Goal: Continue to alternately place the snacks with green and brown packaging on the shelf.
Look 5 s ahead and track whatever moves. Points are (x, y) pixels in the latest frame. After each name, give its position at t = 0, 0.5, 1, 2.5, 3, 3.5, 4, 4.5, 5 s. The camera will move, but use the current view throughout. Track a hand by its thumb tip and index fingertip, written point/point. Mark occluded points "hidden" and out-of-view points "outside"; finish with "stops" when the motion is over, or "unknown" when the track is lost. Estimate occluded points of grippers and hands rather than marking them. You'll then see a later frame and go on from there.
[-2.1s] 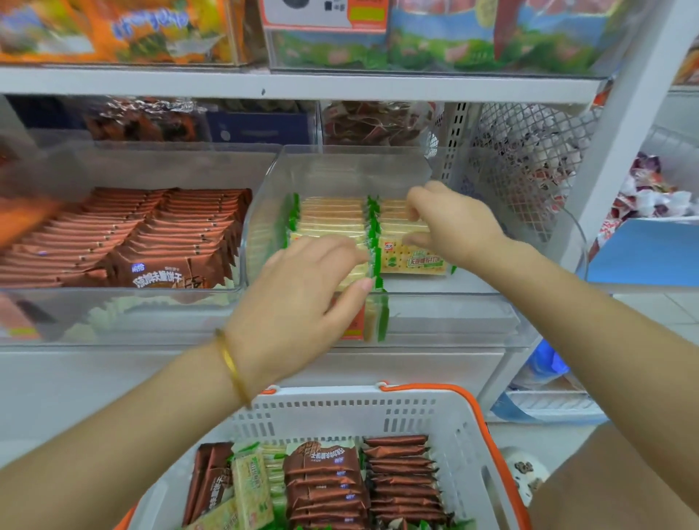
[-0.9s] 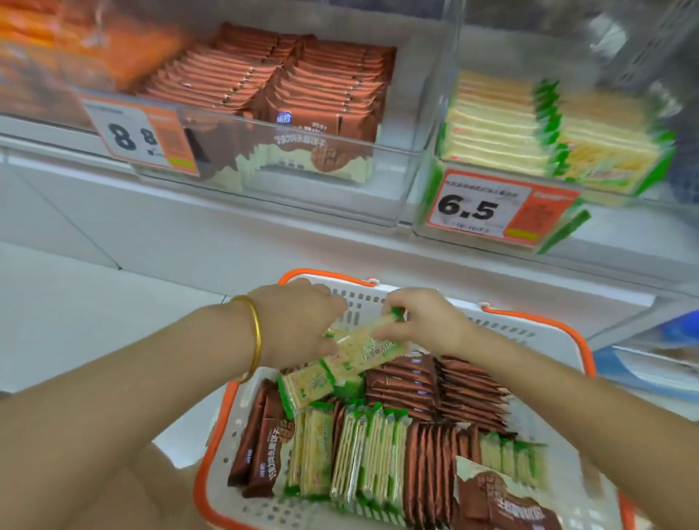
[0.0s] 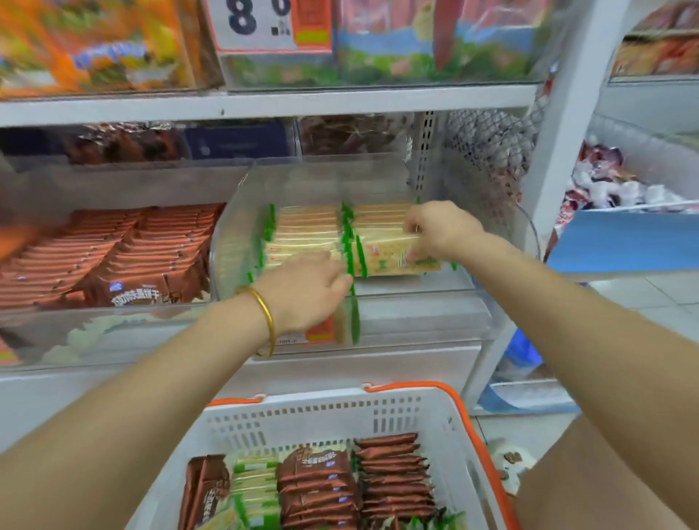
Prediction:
green-edged cracker packet: (223, 519) (223, 519) (223, 519) (378, 288) (393, 269) (397, 273) (395, 272) (397, 272) (401, 275)
left hand: (354, 276)/(342, 278) (351, 274)/(343, 296) (288, 369)/(294, 350) (330, 274)/(323, 248) (338, 274)/(336, 286) (335, 272)/(333, 287) (341, 269)/(328, 296) (346, 265)/(336, 285) (286, 465)/(296, 448)
right hand: (403, 257)/(405, 234) (392, 267)/(398, 230) (325, 297)/(342, 282) (371, 296)/(371, 282) (386, 266)/(384, 246) (390, 276)/(392, 246) (391, 267)/(388, 250) (392, 256)/(394, 235) (346, 473)/(342, 467)

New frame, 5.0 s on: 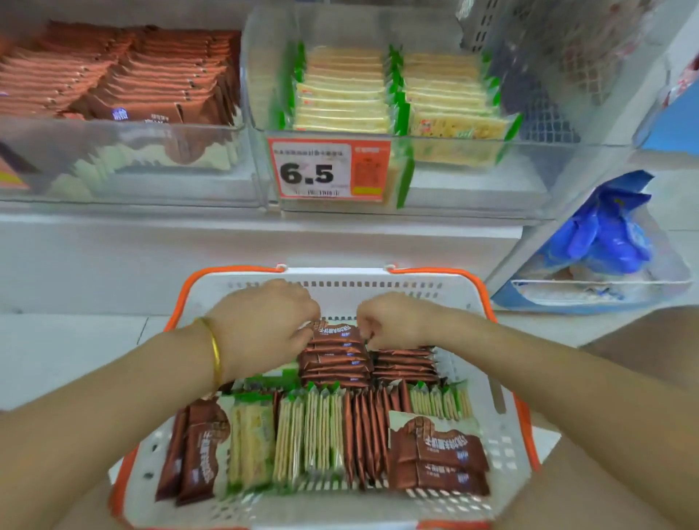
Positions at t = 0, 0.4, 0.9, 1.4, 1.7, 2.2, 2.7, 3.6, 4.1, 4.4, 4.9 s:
brown chocolate wafer packet: (437, 441) (437, 441) (440, 452) (308, 327) (105, 252) (67, 70) (147, 136) (160, 150) (160, 150) (160, 150) hidden
brown chocolate wafer packet: (439, 476) (439, 476) (439, 476) (439, 476) (439, 476) (439, 476) (439, 476) (439, 476) (375, 419) (277, 305) outside
left hand: (320, 320)/(327, 309) (353, 342)/(357, 329) (344, 366)/(349, 352) (309, 311)/(289, 263) (168, 245)/(175, 235) (39, 144)/(33, 85) (74, 193)/(71, 125) (288, 374)/(302, 358) (312, 353)/(327, 322) (270, 324)/(271, 294) (72, 163)/(55, 138)
right hand: (371, 338)/(367, 333) (425, 371)/(428, 379) (414, 452)/(413, 419) (321, 299)/(319, 280) (188, 196)/(182, 114) (124, 97)/(150, 70) (170, 104)/(172, 92) (392, 434)/(388, 416) (361, 383)/(365, 370) (320, 281)/(328, 277) (61, 121)/(66, 83)

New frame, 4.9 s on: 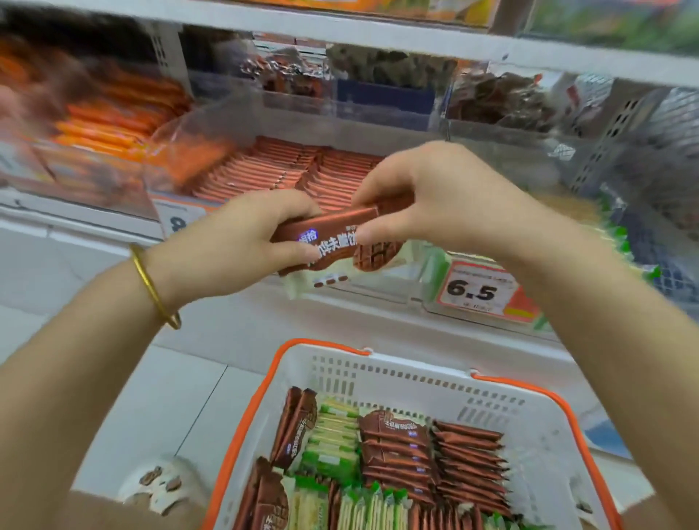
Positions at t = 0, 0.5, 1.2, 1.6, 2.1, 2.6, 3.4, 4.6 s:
brown chocolate wafer packet: (344, 246) (338, 231) (329, 247) (329, 247) (329, 247) (329, 247) hidden hidden
brown chocolate wafer packet: (272, 505) (272, 505) (272, 505) outside (320, 429) (339, 176) (327, 249) (327, 249)
brown chocolate wafer packet: (394, 425) (394, 425) (394, 425) (394, 425) (394, 425) (394, 425) (394, 425) (385, 412)
left hand: (318, 256)/(324, 242) (275, 240)/(284, 232) (298, 377)/(300, 360) (285, 403)/(284, 379) (313, 414)/(318, 376) (282, 240)/(287, 190) (295, 330)/(310, 302) (373, 443)/(389, 376)
right hand: (346, 236)/(345, 207) (328, 224)/(344, 209) (337, 378)/(343, 380) (269, 513)/(273, 458) (327, 419)/(342, 412) (348, 175)/(354, 164) (358, 319)/(363, 318) (380, 388)/(372, 387)

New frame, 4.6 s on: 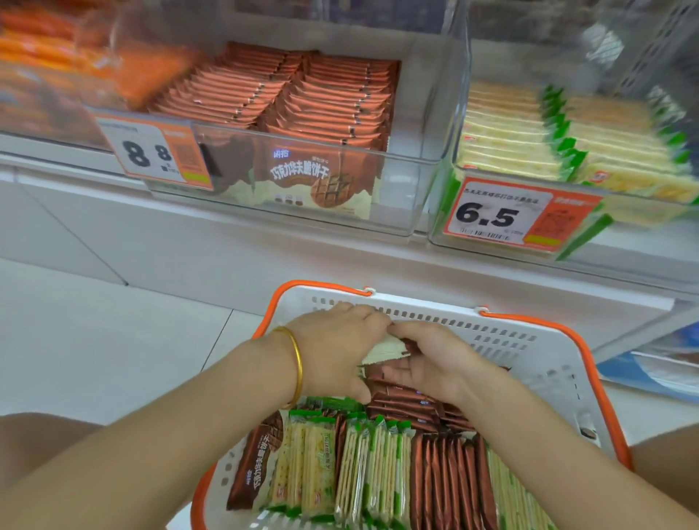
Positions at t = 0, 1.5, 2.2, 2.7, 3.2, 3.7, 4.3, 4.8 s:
brown chocolate wafer packet: (388, 352) (321, 182) (321, 182) (321, 182) (321, 182) (321, 182) hidden hidden
brown chocolate wafer packet: hidden (382, 353) (391, 376) (394, 343) (322, 190) (304, 103) (329, 182) (330, 182)
left hand: (373, 385)/(390, 317) (295, 178)/(331, 162) (363, 309)/(370, 306) (394, 389)/(394, 323) (294, 174)/(308, 159) (222, 78)/outside (290, 114)/(309, 130) (288, 133)/(291, 154)
right hand: (381, 329)/(373, 328) (387, 209)/(380, 207) (400, 397)/(404, 364) (391, 327)/(387, 332) (357, 186)/(368, 167) (314, 92)/(314, 87) (366, 139)/(368, 168) (378, 134)/(372, 143)

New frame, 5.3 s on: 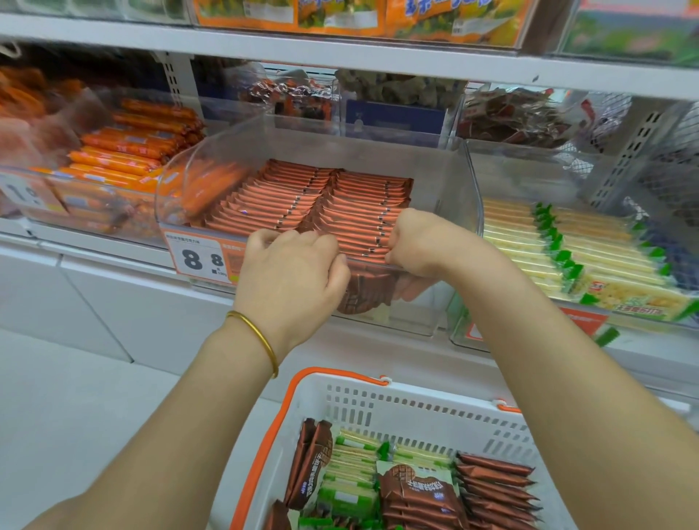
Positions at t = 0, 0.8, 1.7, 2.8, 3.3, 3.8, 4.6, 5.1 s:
brown chocolate wafer packet: (360, 291) (324, 283) stops
green-edged cracker packet: hidden hidden outside outside outside (656, 479) (639, 299) (645, 309)
left hand: (341, 251)/(328, 270) (478, 440)/(463, 434) (439, 486)/(422, 470) (440, 496)/(429, 468) (471, 500)/(458, 457) (557, 418)/(554, 403) (614, 319)/(570, 319) (620, 339)/(621, 315)
right hand: (394, 253)/(392, 257) (581, 444)/(556, 445) (474, 527)/(472, 475) outside (493, 477)/(498, 482) (625, 437)/(616, 414) (622, 307)/(647, 277) (673, 278)/outside

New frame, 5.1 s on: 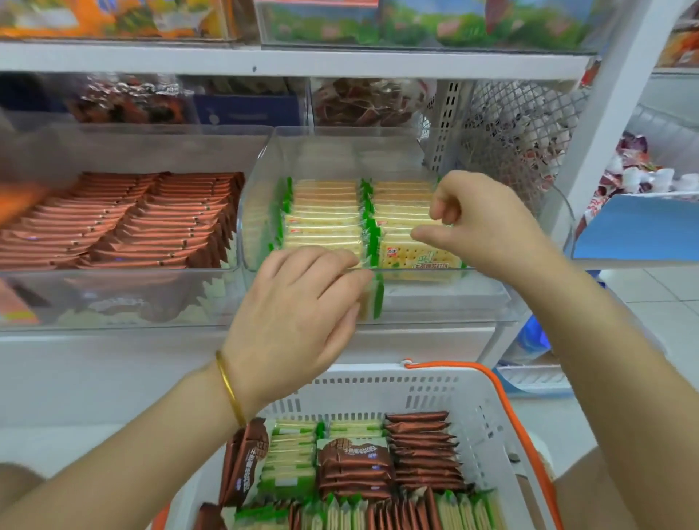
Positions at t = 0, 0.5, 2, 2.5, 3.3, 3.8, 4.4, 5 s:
green-edged cracker packet: hidden outside (445, 218) (419, 268) (423, 276) (423, 276) (423, 276) hidden
green-edged cracker packet: hidden hidden hidden hidden outside outside (332, 529) (422, 307)
left hand: (351, 296)/(360, 274) (287, 456)/(298, 421) (356, 299)/(364, 263) (338, 316)/(361, 269) (244, 471)/(254, 450) (278, 466)/(281, 441) (304, 473)/(313, 437) (354, 302)/(353, 255)
right hand: (408, 233)/(433, 217) (348, 508)/(341, 491) (451, 217)/(458, 197) (431, 262)/(434, 240) outside/(309, 527) outside/(318, 515) (335, 504)/(336, 504) (424, 297)/(430, 298)

